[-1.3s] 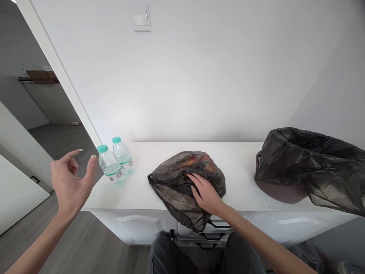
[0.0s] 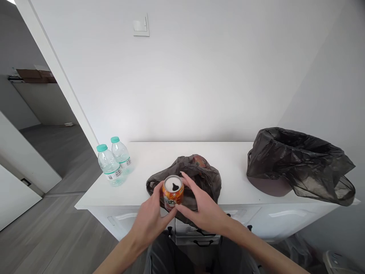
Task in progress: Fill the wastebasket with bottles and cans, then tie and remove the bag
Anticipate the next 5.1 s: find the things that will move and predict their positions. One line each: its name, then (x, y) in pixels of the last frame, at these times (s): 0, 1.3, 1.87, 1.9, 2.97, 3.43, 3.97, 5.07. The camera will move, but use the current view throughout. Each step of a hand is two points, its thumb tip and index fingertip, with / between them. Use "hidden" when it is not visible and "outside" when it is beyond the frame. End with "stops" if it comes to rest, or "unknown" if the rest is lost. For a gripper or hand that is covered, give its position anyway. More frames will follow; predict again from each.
orange soda can: (173, 193) (126, 178) stops
orange soda can: hidden hidden hidden hidden (174, 192) (130, 165) (123, 165) (145, 167)
loose black plastic bag: (187, 183) (185, 186) (191, 184) (191, 184) (197, 191) (201, 194) (204, 194) (190, 205)
left hand: (176, 204)/(167, 182) (134, 206)/(135, 201) (138, 195)/(137, 189) (138, 195)/(137, 189) unknown
right hand: (180, 206)/(182, 173) (200, 187)/(196, 175) (205, 168)/(207, 167) (205, 168)/(207, 167) (190, 214)/(185, 191) (142, 171)/(145, 161) (132, 168)/(136, 160) (220, 163)/(213, 161)

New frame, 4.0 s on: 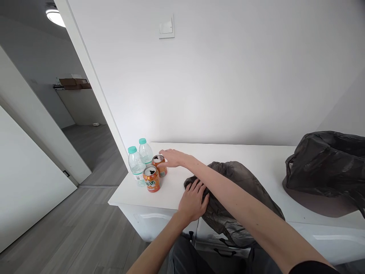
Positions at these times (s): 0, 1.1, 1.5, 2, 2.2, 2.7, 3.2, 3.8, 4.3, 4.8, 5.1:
orange soda can: (160, 166) (167, 165) stops
loose black plastic bag: (237, 202) (227, 212) (218, 219) (221, 215) (220, 205) (222, 194) (225, 196) (222, 198) (214, 186) (218, 187) (223, 194)
left hand: (208, 196)/(209, 186) (203, 179)/(197, 185) (222, 184)/(202, 193) (196, 158)/(197, 160) (193, 151)/(193, 139) (202, 191)/(205, 181) (204, 238)/(216, 208) (201, 189)/(199, 191) (270, 222)/(271, 202) (198, 179)/(197, 171) (217, 195)/(220, 185)
right hand: (159, 167)/(162, 159) (256, 168)/(246, 165) (234, 173)/(216, 174) (251, 196)/(236, 182) (250, 178)/(244, 172) (261, 178)/(257, 174) (273, 224)/(257, 191) (264, 199)/(264, 209) (253, 188)/(254, 193) (263, 203)/(265, 201) (263, 216)/(261, 207)

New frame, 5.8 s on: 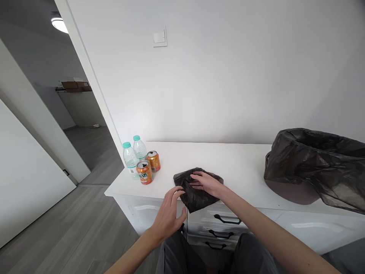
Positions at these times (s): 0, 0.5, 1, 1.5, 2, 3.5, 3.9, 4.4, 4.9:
loose black plastic bag: (197, 189) (200, 184) (198, 184) (197, 182) (190, 180) (210, 165) (214, 163) (237, 154) (244, 154)
left hand: (185, 207)/(188, 193) (185, 194)/(190, 194) (188, 182)/(190, 169) (192, 189)/(197, 177) (173, 173)/(175, 172) (178, 174)/(179, 175) (178, 175)/(179, 176) (178, 176)/(180, 176) (177, 178)/(180, 178)
right hand: (190, 175)/(191, 173) (209, 208)/(203, 189) (201, 179)/(202, 182) (208, 175)/(207, 170) (187, 195)/(188, 183) (204, 188)/(203, 177) (207, 180)/(210, 173) (233, 163)/(234, 160) (236, 160)/(238, 158)

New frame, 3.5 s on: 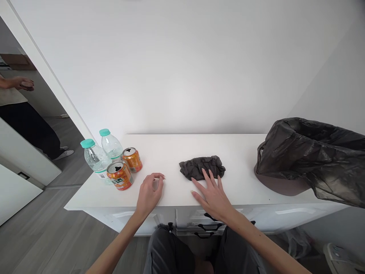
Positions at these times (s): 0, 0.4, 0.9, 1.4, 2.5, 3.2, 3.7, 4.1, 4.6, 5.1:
loose black plastic bag: (202, 167) (205, 162) (229, 149) (236, 149) (239, 150) stops
brown plastic wastebasket: (298, 163) (298, 163) (298, 163) (298, 163) (298, 163) (298, 163) (298, 163) (295, 162) (239, 159) (196, 159)
black bin liner: (314, 155) (314, 155) (314, 155) (314, 155) (314, 155) (314, 155) (314, 155) (306, 152) (246, 151) (198, 151)
left hand: (162, 178)/(164, 178) (162, 180)/(164, 179) (163, 180)/(165, 179) (162, 182)/(165, 182) (161, 191)/(166, 190) (112, 211)/(98, 203) (128, 197)/(107, 192) (130, 195)/(107, 190) (129, 196)/(107, 192) (126, 193)/(105, 180)
right hand: (194, 192)/(192, 178) (197, 182)/(200, 171) (223, 158)/(223, 154) (226, 155)/(227, 151) (222, 177)/(224, 168) (224, 186)/(224, 175) (269, 193)/(260, 174) (335, 162)/(336, 147) (263, 159)/(273, 153) (246, 159)/(252, 143)

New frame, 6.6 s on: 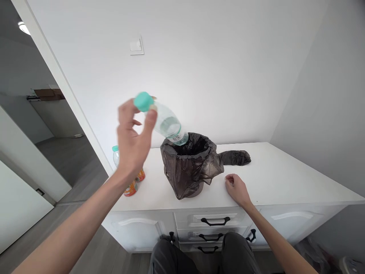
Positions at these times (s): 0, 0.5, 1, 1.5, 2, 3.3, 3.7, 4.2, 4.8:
clear plastic bottle with teal cap: (164, 119) (180, 154) (180, 154) (180, 154) hidden hidden hidden hidden hidden
clear plastic bottle with teal cap: (117, 158) (117, 158) (122, 161) (138, 104) (186, 140) hidden hidden hidden hidden
orange soda can: (130, 189) (130, 189) (130, 189) (130, 189) (130, 189) (130, 189) (130, 189) (128, 185) (156, 137)
orange soda can: (140, 175) (140, 175) (140, 175) (140, 175) (140, 175) (136, 137) (187, 149) (185, 154) (185, 154)
left hand: (153, 114)/(154, 104) (133, 144)/(129, 137) (121, 152)/(119, 146) (130, 102)/(120, 86) (190, 142)/(196, 135) (138, 138)/(126, 131) (171, 136)/(163, 122) (135, 178)/(132, 170) (148, 124)/(146, 125)

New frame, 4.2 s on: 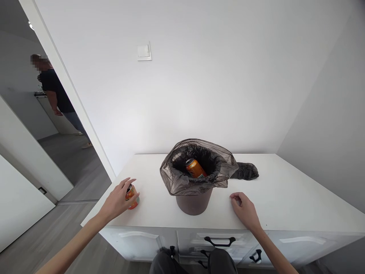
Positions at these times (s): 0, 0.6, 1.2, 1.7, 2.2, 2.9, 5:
orange soda can: (131, 196) (164, 152) (201, 167) (201, 167) (201, 167) (201, 167) hidden
black bin liner: (197, 166) (197, 166) (197, 166) (197, 166) (197, 166) (201, 164) (191, 159)
left hand: (139, 192)/(137, 181) (158, 145)/(155, 142) (145, 183)/(143, 178) (148, 203)/(144, 192) (148, 204)/(144, 192) (171, 158)/(165, 150) (198, 144)/(190, 145)
right hand: (234, 200)/(232, 198) (234, 201)/(232, 199) (234, 201)/(232, 200) (233, 201)/(232, 200) (233, 201)/(232, 200) (226, 148)/(225, 149) (194, 140)/(195, 147)

